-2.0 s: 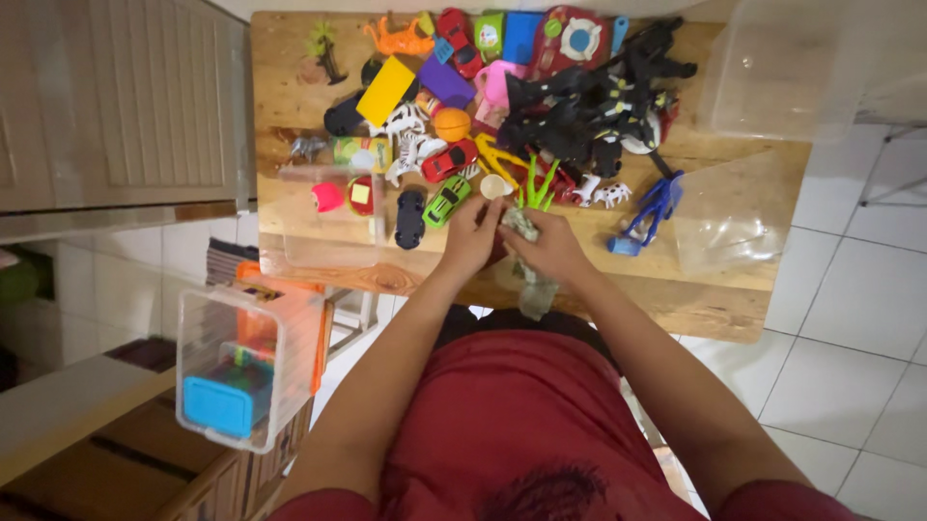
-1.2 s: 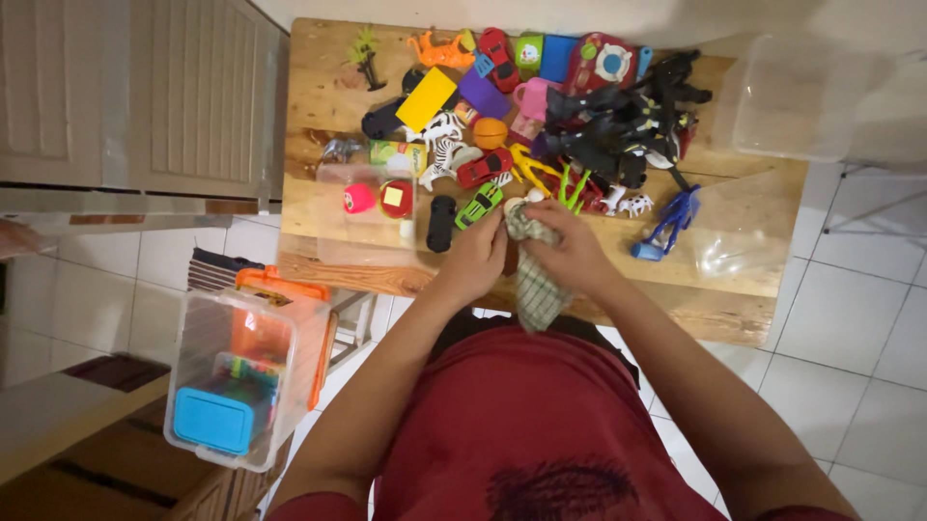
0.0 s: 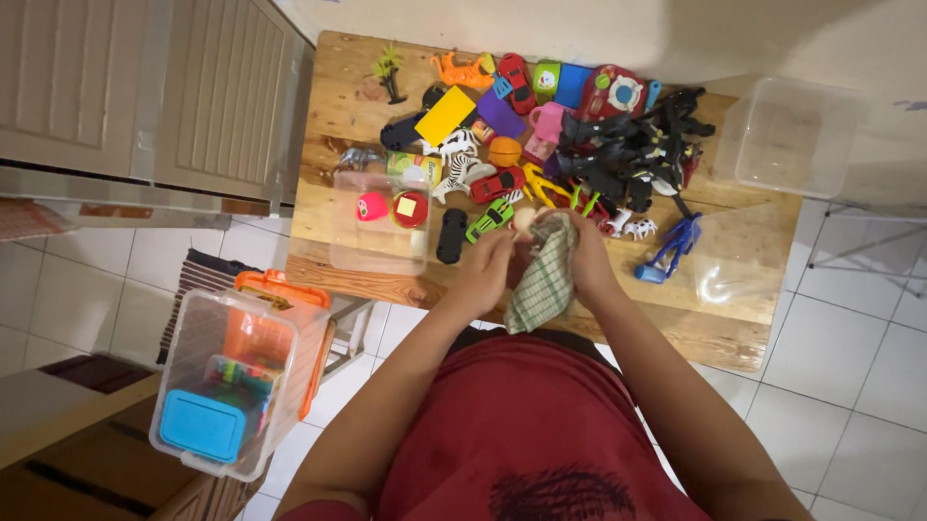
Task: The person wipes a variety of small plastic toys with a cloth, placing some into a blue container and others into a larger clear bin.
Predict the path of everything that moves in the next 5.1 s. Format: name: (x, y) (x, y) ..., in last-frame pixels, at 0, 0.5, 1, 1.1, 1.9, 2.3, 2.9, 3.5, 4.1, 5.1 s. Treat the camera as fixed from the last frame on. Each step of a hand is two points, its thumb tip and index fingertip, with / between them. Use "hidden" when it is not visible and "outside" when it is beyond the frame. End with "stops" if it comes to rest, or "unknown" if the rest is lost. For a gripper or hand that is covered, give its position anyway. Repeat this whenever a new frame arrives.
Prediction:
green checked cloth: (543, 278) (520, 241) (506, 283) (507, 279) (456, 265) (444, 248) (455, 235) (390, 210) (398, 247) (381, 276)
cream toy ladle with pink handle: (524, 221) (485, 227) (480, 245) (458, 237) (398, 242) stops
round brown toy cookie: (371, 90) (371, 90) (371, 90) (371, 90) (371, 90) (371, 90) (375, 100) (368, 142) (356, 203) (376, 215)
left hand: (509, 239)/(521, 241) (503, 234)/(498, 217) (472, 239)/(484, 243) (452, 241)/(463, 237) (386, 216)/(391, 198) (387, 108)/(378, 104) (393, 97)/(387, 100) (397, 190)/(409, 172) (348, 204)/(356, 187) (351, 197)/(384, 193)
right hand: (562, 224)/(541, 220) (521, 259)/(514, 212) (510, 238)/(507, 243) (508, 233)/(510, 245) (462, 217)/(453, 218) (449, 222)/(445, 211) (465, 199)/(467, 190) (396, 192)/(391, 175) (399, 222)/(401, 206) (373, 258)/(370, 242)

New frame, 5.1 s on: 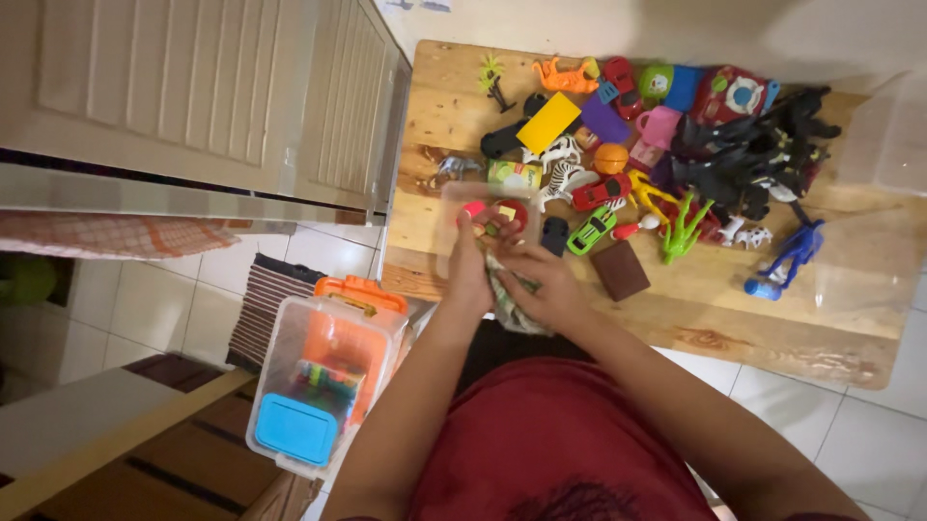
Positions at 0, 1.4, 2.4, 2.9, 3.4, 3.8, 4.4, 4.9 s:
green checked cloth: (508, 297) (623, 244) (649, 247) (664, 216) (631, 240) (633, 286) (591, 237) (599, 235)
round brown toy cookie: (492, 232) (472, 263) stops
blue toy spatula with yellow handle: (604, 87) (604, 87) (607, 86) (655, 174) (631, 204) (618, 215) (601, 231) (588, 242)
left hand: (463, 212)/(496, 209) (563, 219)/(557, 197) (609, 121)/(609, 110) (634, 183)/(637, 173) (615, 223)/(605, 218) (594, 254)/(592, 256) (575, 255)/(581, 262) (577, 257)/(584, 266)
right hand: (500, 278)/(498, 262) (648, 188)/(616, 192) (664, 210)/(657, 206) (684, 178)/(686, 173) (662, 183)/(660, 184) (610, 248)/(601, 223) (599, 263)/(595, 240) (604, 254)/(599, 234)

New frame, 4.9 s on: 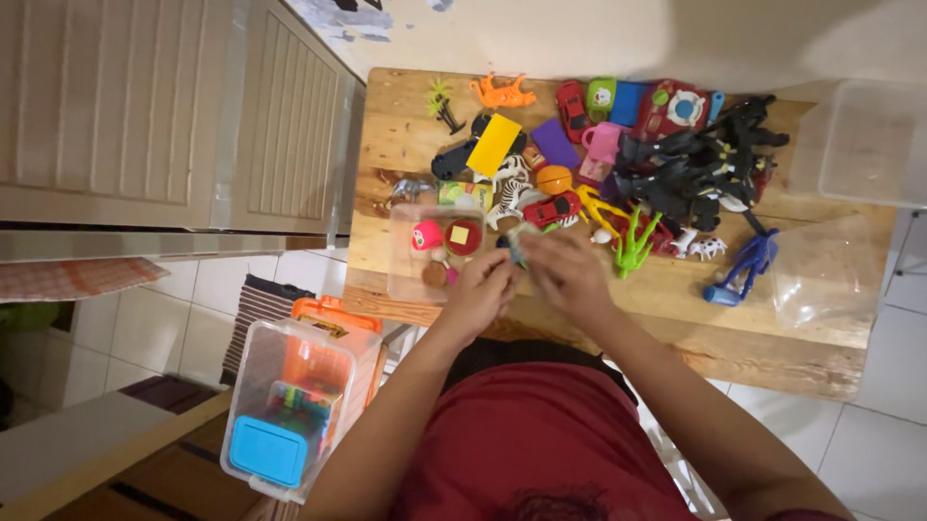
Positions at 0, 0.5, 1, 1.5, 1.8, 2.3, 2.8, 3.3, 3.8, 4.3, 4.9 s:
green checked cloth: (524, 246) (527, 247) (554, 252) (516, 240) (521, 246) (493, 271) (520, 284) (508, 296) (510, 300) (526, 319) (546, 316)
blue toy spatula with yellow handle: (514, 253) (506, 255) (512, 242) (509, 248) (504, 239) (507, 217) (497, 216) (491, 209) (478, 215) (487, 217) (472, 243)
left hand: (513, 267)/(519, 276) (487, 248)/(510, 261) (495, 250)/(514, 249) (505, 262)/(495, 218) (498, 259)/(500, 223) (442, 230)/(483, 212) (481, 232)/(483, 214) (484, 222)/(517, 206) (466, 223)/(496, 199) (483, 226)/(497, 201) (486, 250)/(488, 243)
right hand: (532, 264)/(522, 245) (536, 265)/(529, 248) (553, 236)/(551, 214) (517, 274)/(508, 253) (524, 256)/(521, 237) (498, 297)/(487, 278) (534, 258)/(533, 238) (507, 262)/(506, 240) (503, 258)/(502, 239) (500, 265)/(497, 238) (500, 282)/(495, 266)

